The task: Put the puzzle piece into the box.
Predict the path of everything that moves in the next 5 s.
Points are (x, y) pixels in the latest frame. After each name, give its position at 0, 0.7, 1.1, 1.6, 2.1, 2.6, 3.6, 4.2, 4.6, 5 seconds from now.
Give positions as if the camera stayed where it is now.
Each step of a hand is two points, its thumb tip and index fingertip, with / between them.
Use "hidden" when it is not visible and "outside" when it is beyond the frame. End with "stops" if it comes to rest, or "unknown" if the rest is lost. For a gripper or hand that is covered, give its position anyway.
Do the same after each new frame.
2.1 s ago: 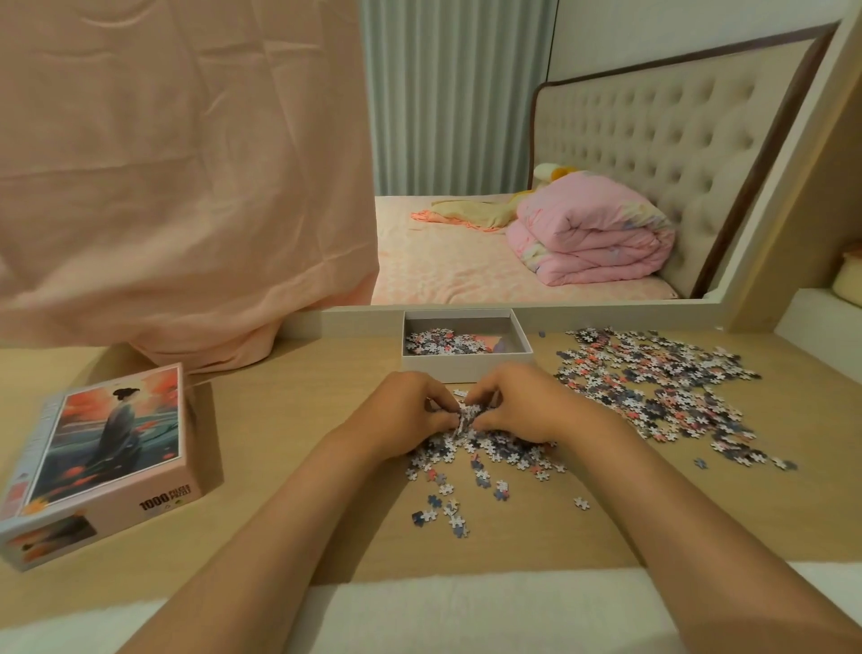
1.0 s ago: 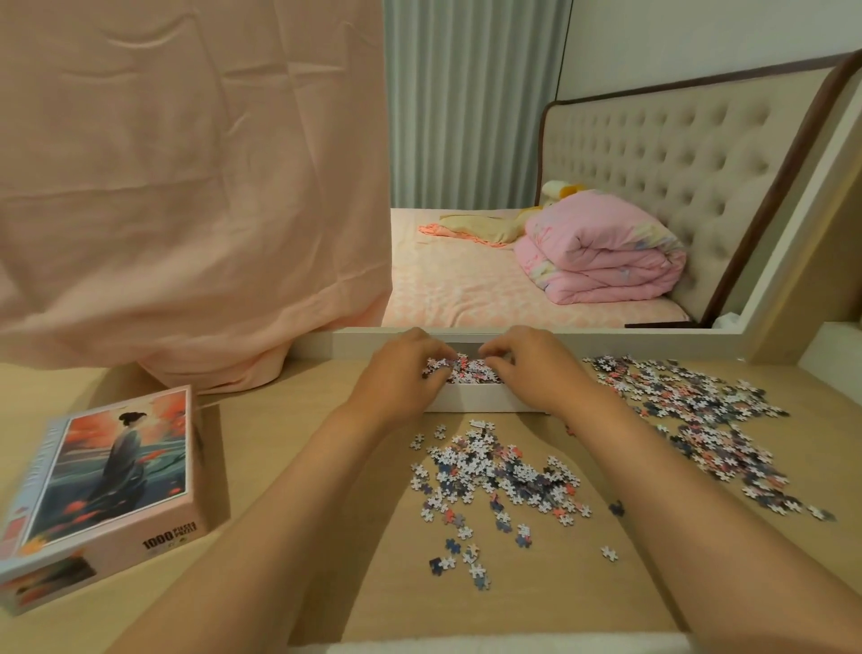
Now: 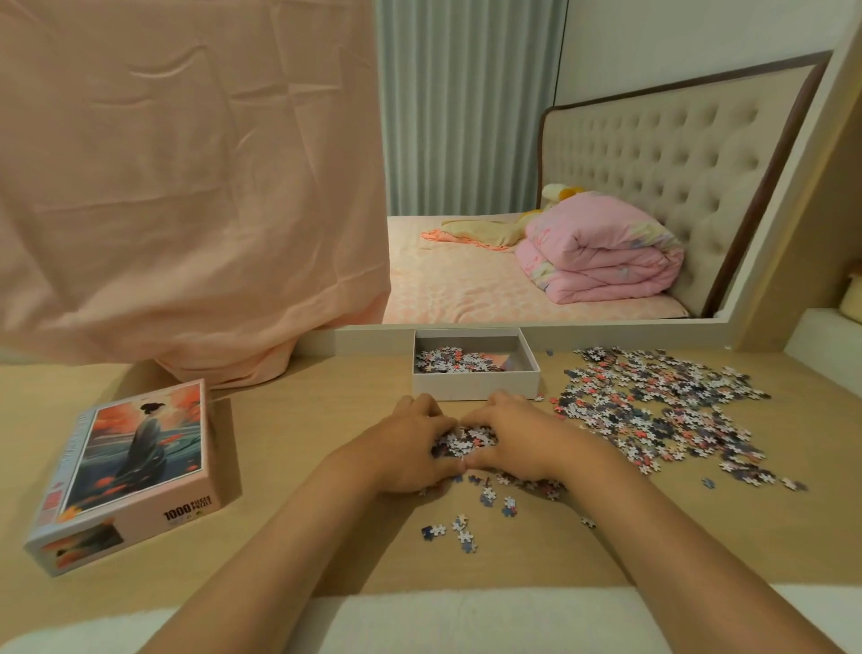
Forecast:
small pile of jigsaw puzzle pieces: (465, 441) (462, 374) (466, 356) (485, 470) (485, 470) (485, 470) (493, 457) (487, 441) (474, 439) (476, 437)
left hand: (468, 460)/(461, 420) (456, 384)/(454, 380) (456, 356)/(463, 346) (445, 360)/(451, 353) (336, 507)/(344, 489) (408, 452)/(402, 438) (478, 538)/(470, 433) (487, 473)/(485, 411) (482, 462)/(473, 416) (477, 446)/(469, 434)
right hand: (457, 458)/(458, 413) (470, 377)/(471, 367) (473, 344)/(468, 338) (490, 347)/(467, 342) (382, 482)/(388, 430) (468, 447)/(455, 427) (526, 485)/(534, 443) (490, 477)/(489, 406) (477, 446)/(470, 416) (479, 441)/(478, 436)

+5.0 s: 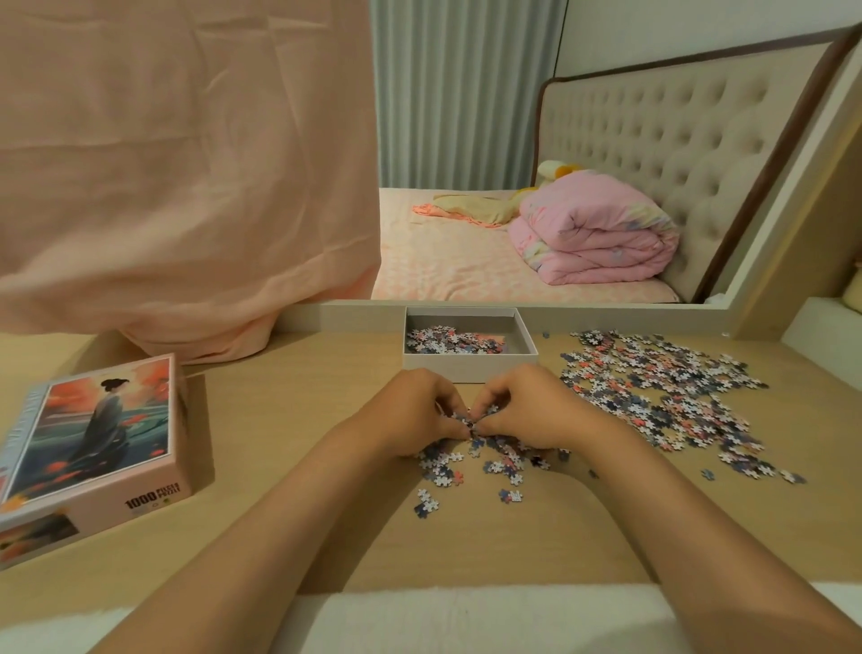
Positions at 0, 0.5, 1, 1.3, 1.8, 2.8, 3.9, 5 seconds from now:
small pile of jigsaw puzzle pieces: (470, 422) (465, 335) (467, 442) (467, 442) (468, 448) (461, 441) (456, 335) (463, 461)
left hand: (471, 432)/(463, 419) (456, 331)/(450, 326) (429, 333)/(435, 326) (425, 391)/(432, 389) (446, 499)/(452, 405) (464, 456)/(466, 417) (446, 325)/(455, 321) (455, 363)/(460, 333)
right hand: (473, 427)/(472, 421) (476, 323)/(475, 320) (467, 321)/(450, 318) (465, 385)/(453, 399) (520, 450)/(501, 398) (468, 451)/(461, 426) (472, 324)/(461, 321) (456, 347)/(464, 345)

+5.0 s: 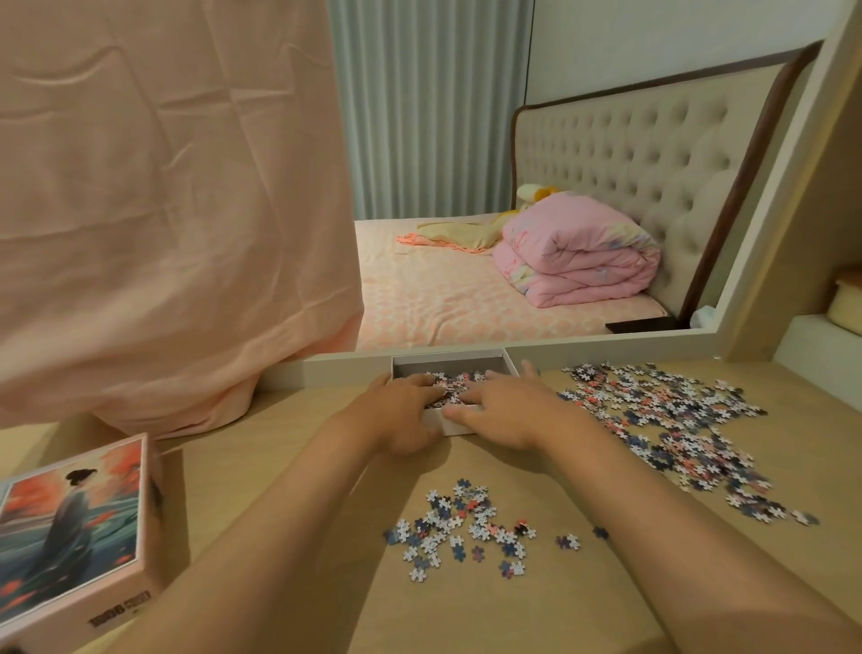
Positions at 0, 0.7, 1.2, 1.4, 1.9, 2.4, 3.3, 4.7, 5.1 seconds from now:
small pile of jigsaw puzzle pieces: (461, 526) (505, 531) (505, 519) (504, 502) (452, 516) (450, 520) (454, 489) (450, 393) (452, 498)
left hand: (445, 418)/(449, 383) (540, 580)/(526, 488) (539, 544)/(550, 494) (533, 520)/(542, 503) (405, 558)/(403, 471) (413, 558)/(402, 446) (470, 537)/(455, 466) (429, 388)/(445, 383) (450, 454)/(448, 462)
right hand: (444, 403)/(453, 396) (573, 557)/(566, 540) (607, 533)/(599, 527) (569, 526)/(565, 523) (491, 502)/(488, 507) (489, 561)/(468, 474) (447, 536)/(456, 484) (461, 376)/(455, 374) (456, 421)/(439, 418)

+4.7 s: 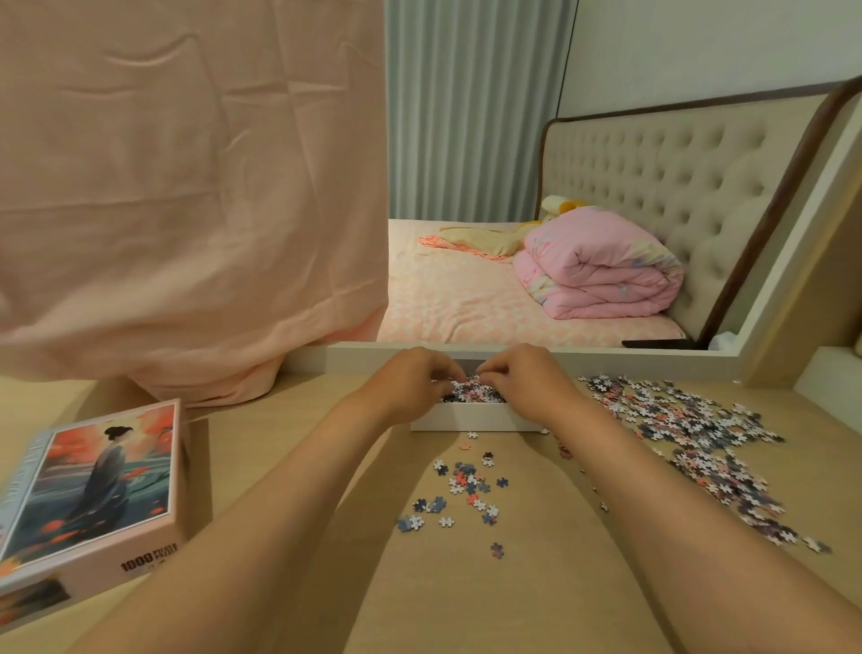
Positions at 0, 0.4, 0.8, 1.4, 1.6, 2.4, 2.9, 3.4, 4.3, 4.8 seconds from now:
small pile of jigsaw puzzle pieces: (469, 390) (464, 490) (468, 485) (473, 488) (474, 494) (466, 492) (473, 485) (472, 416) (467, 387) (467, 387)
left hand: (449, 382)/(464, 379) (466, 447)/(462, 455) (442, 487)/(456, 448) (456, 484)/(465, 452) (451, 501)/(457, 468) (448, 515)/(450, 472) (463, 490)/(468, 476) (466, 428)/(465, 420) (433, 508)/(421, 487) (442, 494)/(453, 470)
right hand: (480, 374)/(474, 372) (474, 416)/(457, 412) (501, 447)/(473, 434) (499, 465)/(457, 448) (501, 467)/(474, 464) (479, 540)/(478, 460) (465, 502)/(465, 479) (468, 434)/(467, 420) (487, 434)/(475, 447) (478, 472)/(480, 472)

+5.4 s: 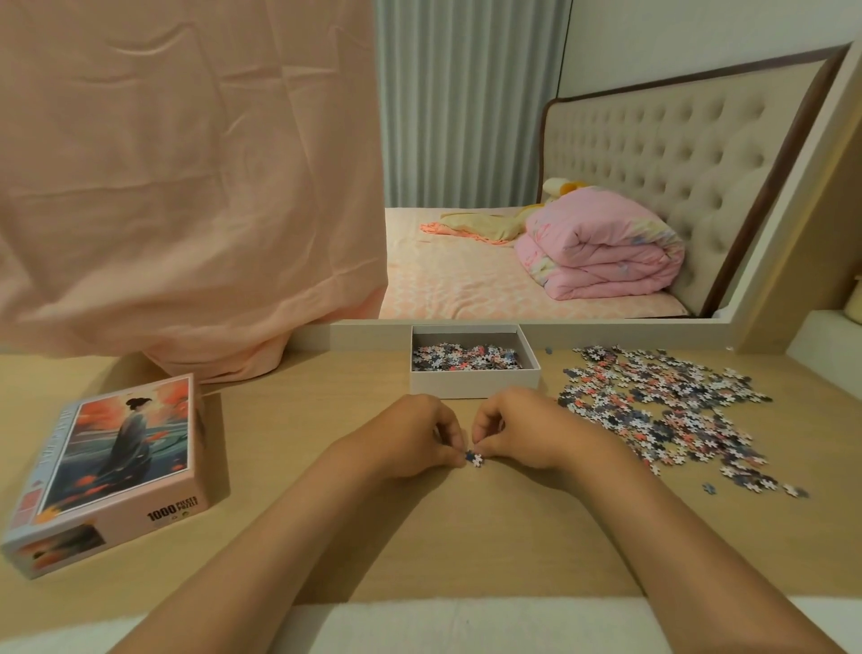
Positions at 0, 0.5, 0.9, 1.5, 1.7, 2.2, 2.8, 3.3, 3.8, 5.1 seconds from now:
left hand: (466, 461)/(461, 449) (450, 448)/(454, 445) (441, 397)/(453, 398) (449, 338)/(457, 333) (447, 345)/(455, 341) (454, 432)/(461, 427) (452, 432)/(464, 427) (430, 431)/(432, 431) (429, 449)/(443, 447) (472, 360)/(473, 345)
right hand: (473, 450)/(476, 444) (490, 359)/(490, 357) (488, 368)/(479, 369) (489, 376)/(484, 389) (489, 340)/(479, 336) (496, 449)/(488, 436) (473, 466)/(474, 455) (456, 463)/(453, 444) (456, 458)/(444, 445) (494, 351)/(501, 336)

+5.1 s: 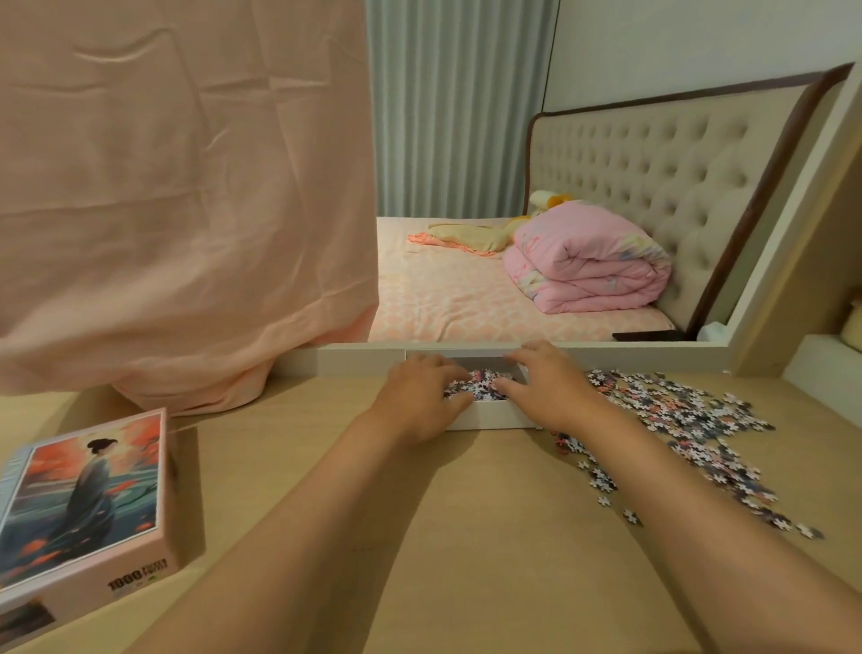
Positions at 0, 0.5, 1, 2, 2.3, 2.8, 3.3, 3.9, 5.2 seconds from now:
large pile of jigsaw puzzle pieces: (680, 425) (680, 425) (655, 432) (610, 461) (609, 476) (608, 476) (610, 477) (609, 483) (594, 508)
left hand: (471, 390)/(472, 372) (467, 401)/(457, 363) (690, 525)/(657, 451) (606, 387)/(582, 360) (611, 394)/(590, 358) (607, 398)/(576, 372) (638, 384)/(621, 369) (666, 409)/(641, 383) (560, 409)/(566, 396)
right hand: (494, 380)/(500, 363) (489, 399)/(492, 358) (685, 473)/(694, 437) (631, 379)/(622, 358) (602, 382)/(587, 366) (648, 380)/(635, 370) (650, 394)/(628, 392) (669, 401)/(660, 383) (577, 412)/(575, 382)

